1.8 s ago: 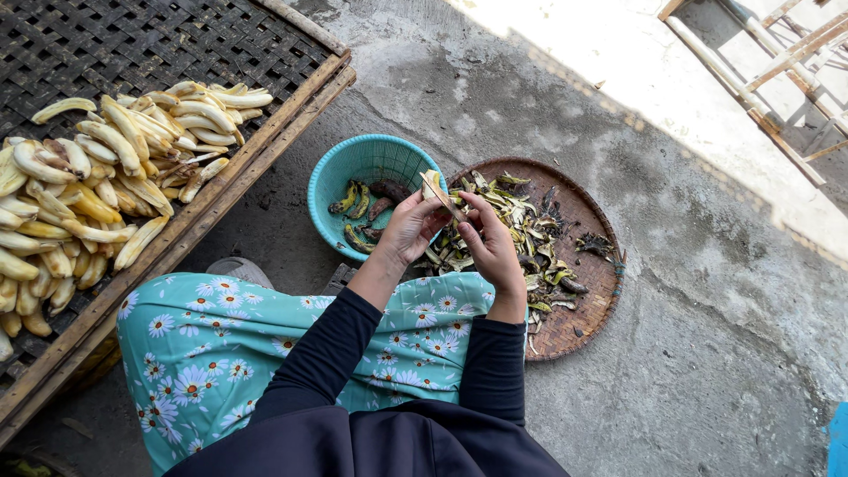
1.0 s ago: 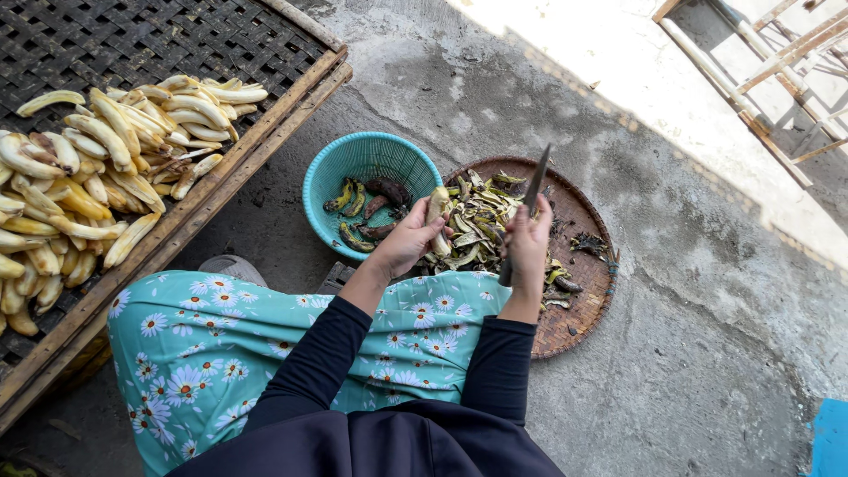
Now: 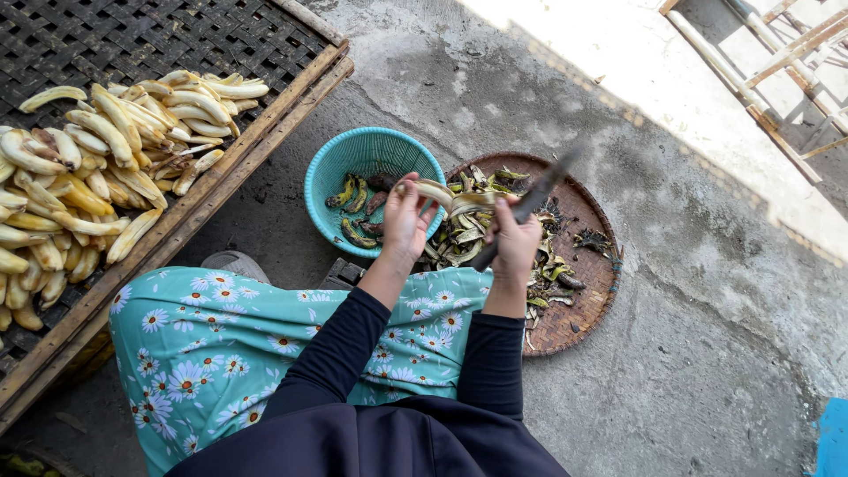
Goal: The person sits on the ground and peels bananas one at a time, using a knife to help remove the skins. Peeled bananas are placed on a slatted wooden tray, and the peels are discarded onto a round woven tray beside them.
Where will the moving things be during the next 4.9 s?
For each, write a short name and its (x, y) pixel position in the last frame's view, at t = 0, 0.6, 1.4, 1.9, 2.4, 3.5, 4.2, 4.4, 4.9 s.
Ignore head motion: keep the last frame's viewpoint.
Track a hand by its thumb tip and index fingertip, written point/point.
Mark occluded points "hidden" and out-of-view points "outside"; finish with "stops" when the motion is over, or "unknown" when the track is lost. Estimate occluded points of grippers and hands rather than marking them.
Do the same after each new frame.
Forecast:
kitchen knife: (530, 203) (469, 191) (521, 204) (384, 220) (375, 223) (396, 227) (448, 186) (458, 184) (474, 205)
small banana: (429, 192) (425, 185) (417, 192) (360, 179) (355, 187) (367, 212) (52, 120) hidden hidden
left hand: (410, 185)/(416, 179) (425, 183)/(411, 166) (400, 172)/(415, 162) (323, 153)/(339, 134) (320, 158)/(338, 150) (362, 188)/(372, 179) (91, 110)/(34, 90) (173, 94)/(127, 74) (350, 189)/(338, 179)
right hand: (500, 202)/(501, 201) (455, 208)/(456, 201) (531, 202)/(527, 183) (398, 237)/(391, 200) (392, 237)/(381, 203) (393, 224)/(389, 186) (451, 206)/(468, 181) (459, 204)/(477, 184) (471, 206)/(471, 201)

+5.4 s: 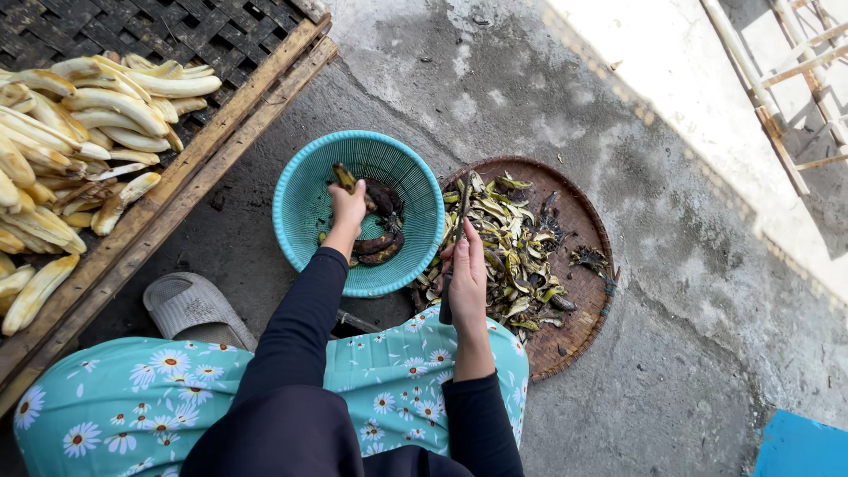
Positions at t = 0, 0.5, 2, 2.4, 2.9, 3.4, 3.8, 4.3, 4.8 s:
kitchen knife: (457, 236) (409, 245) (551, 266) (454, 259) (431, 270) (498, 270) (557, 282) (572, 277) (531, 275)
small banana: (348, 183) (397, 208) (399, 281) (435, 258) (438, 266) (457, 285) (422, 225) (440, 243) (460, 256)
left hand: (364, 179)/(350, 179) (416, 199)/(408, 200) (405, 279)/(408, 243) (429, 247)/(433, 229) (429, 271)/(426, 249) (452, 274)/(457, 266) (413, 234)/(408, 190) (436, 242)/(438, 220) (454, 261)/(456, 239)
right hand: (458, 244)/(463, 220) (416, 269)/(434, 227) (554, 268)/(572, 253) (457, 288)/(464, 245) (440, 306)/(462, 264) (511, 277)/(482, 265) (578, 283)/(559, 269) (584, 285)/(581, 279) (507, 282)/(515, 258)

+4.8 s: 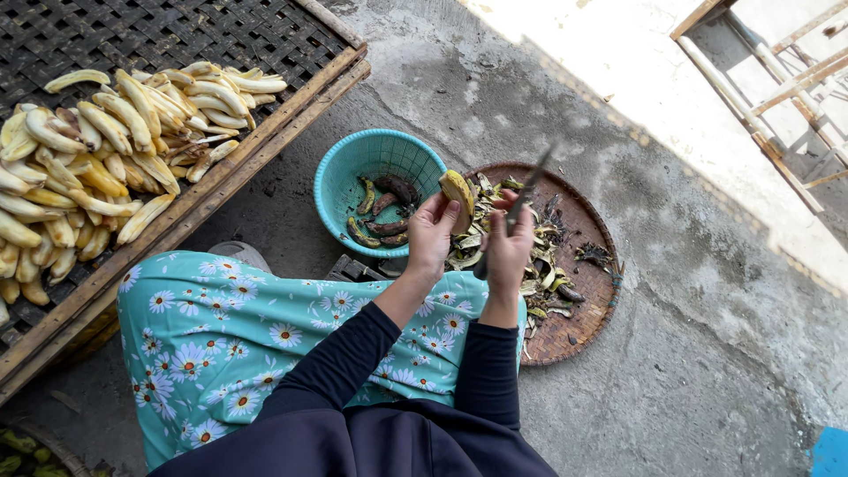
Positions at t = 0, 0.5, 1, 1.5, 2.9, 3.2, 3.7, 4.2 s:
kitchen knife: (517, 208) (495, 202) (478, 201) (505, 207) (385, 220) (383, 218) (403, 217) (414, 215)
small banana: (460, 197) (456, 218) (453, 241) (456, 231) (373, 180) (372, 182) (392, 197) (401, 208)
left hand: (455, 201)/(457, 187) (451, 203)/(459, 197) (441, 236)/(453, 216) (457, 239)/(470, 220) (335, 147)/(362, 138) (333, 149)/(356, 147) (358, 158)/(381, 162) (379, 173)/(396, 174)
right hand: (497, 213)/(504, 197) (477, 211)/(468, 211) (460, 214)/(461, 212) (482, 213)/(480, 215) (403, 244)/(399, 203) (402, 240)/(398, 202) (411, 233)/(408, 196) (417, 225)/(411, 188)

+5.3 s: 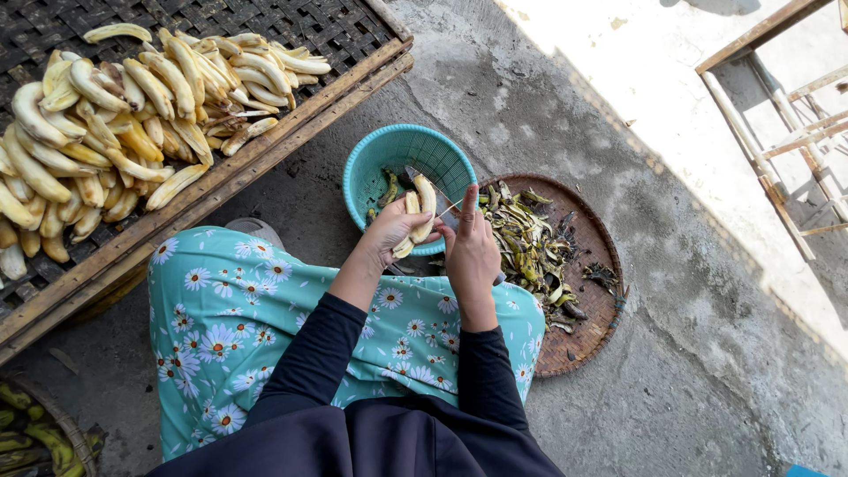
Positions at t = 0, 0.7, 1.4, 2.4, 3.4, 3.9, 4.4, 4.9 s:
kitchen knife: (453, 212) (464, 214) (583, 252) (597, 245) (535, 216) (497, 197) (450, 201) (460, 206)
small banana: (419, 212) (421, 209) (180, 127) hidden hidden hidden hidden hidden
small banana: (390, 188) (390, 188) (390, 188) (390, 188) (393, 189) (462, 177) (426, 178) (421, 186)
left hand: (429, 211)/(432, 200) (428, 202)/(438, 183) (192, 114)/(173, 94) (239, 83)/(242, 64) (403, 189)/(386, 182) (463, 183)/(467, 169) (434, 197)/(443, 190) (429, 209)/(442, 197)
right hand: (441, 229)/(480, 186) (443, 222)/(439, 217) (546, 240)/(577, 227) (575, 257)/(619, 257) (485, 220)/(511, 204) (498, 206)/(509, 184) (459, 217)/(459, 192) (472, 198)/(449, 215)

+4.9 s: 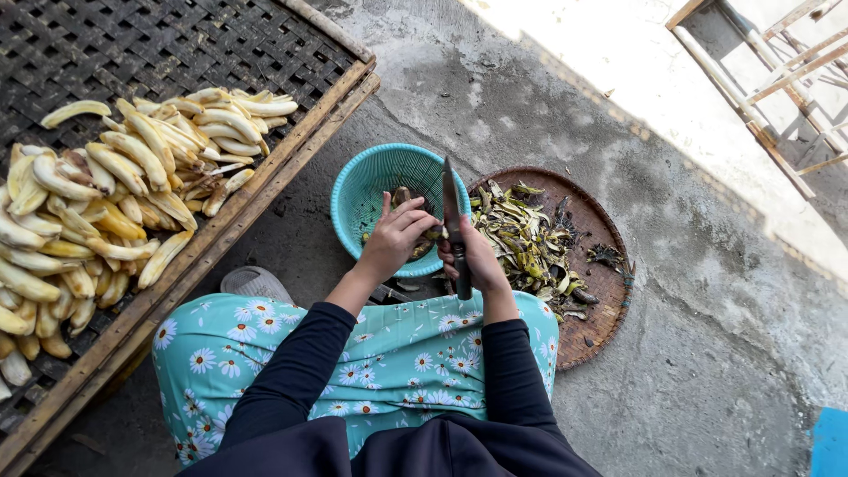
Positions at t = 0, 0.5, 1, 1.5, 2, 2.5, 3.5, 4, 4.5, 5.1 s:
kitchen knife: (454, 225) (507, 230) (561, 247) (553, 230) (542, 208) (452, 227) (544, 240) (478, 218) (503, 223) (453, 219)
small banana: (411, 212) (392, 191) (400, 197) (412, 205) (418, 205) (431, 223) (434, 231) (441, 251) (398, 214) (414, 220)
left hand: (424, 235)/(434, 221) (367, 188)/(385, 175) (406, 207)/(401, 176) (427, 221)/(415, 188) (413, 208)/(415, 191) (425, 221)/(436, 220) (431, 230)/(443, 219) (440, 242)/(447, 226) (396, 210)/(390, 198) (427, 226)/(412, 192)
right hand: (465, 216)/(444, 236) (523, 218)/(500, 223) (569, 237)/(593, 246) (438, 233)/(445, 230) (511, 229)/(540, 209) (448, 244)/(446, 235) (531, 223)/(539, 216) (456, 233)/(454, 232) (482, 226)/(480, 224) (442, 239)/(444, 234)

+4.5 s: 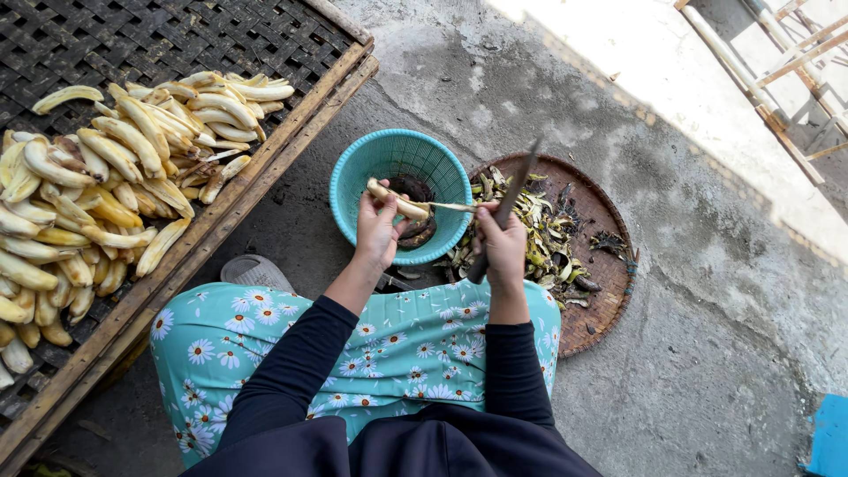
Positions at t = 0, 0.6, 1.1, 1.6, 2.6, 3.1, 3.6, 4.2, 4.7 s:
kitchen knife: (505, 209) (453, 205) (570, 198) (460, 203) (436, 200) (425, 212) (373, 238) (373, 238) (373, 231)
small banana: (398, 201) (413, 207) (439, 251) (436, 221) (424, 203) (401, 211) (360, 196) (365, 200) (377, 208)
left hand: (395, 197)/(389, 184) (427, 213)/(411, 178) (442, 251)/(461, 234) (444, 228)/(443, 220) (419, 201)/(428, 185) (400, 186)/(402, 186) (320, 173)/(352, 170) (329, 165)/(351, 170) (359, 173)/(374, 176)
right hand: (483, 212)/(481, 210) (442, 226)/(444, 221) (540, 205)/(549, 197) (452, 218)/(452, 213) (428, 229)/(440, 209) (415, 244)/(431, 204) (392, 258)/(384, 217) (393, 257)/(382, 217) (396, 251)/(387, 213)

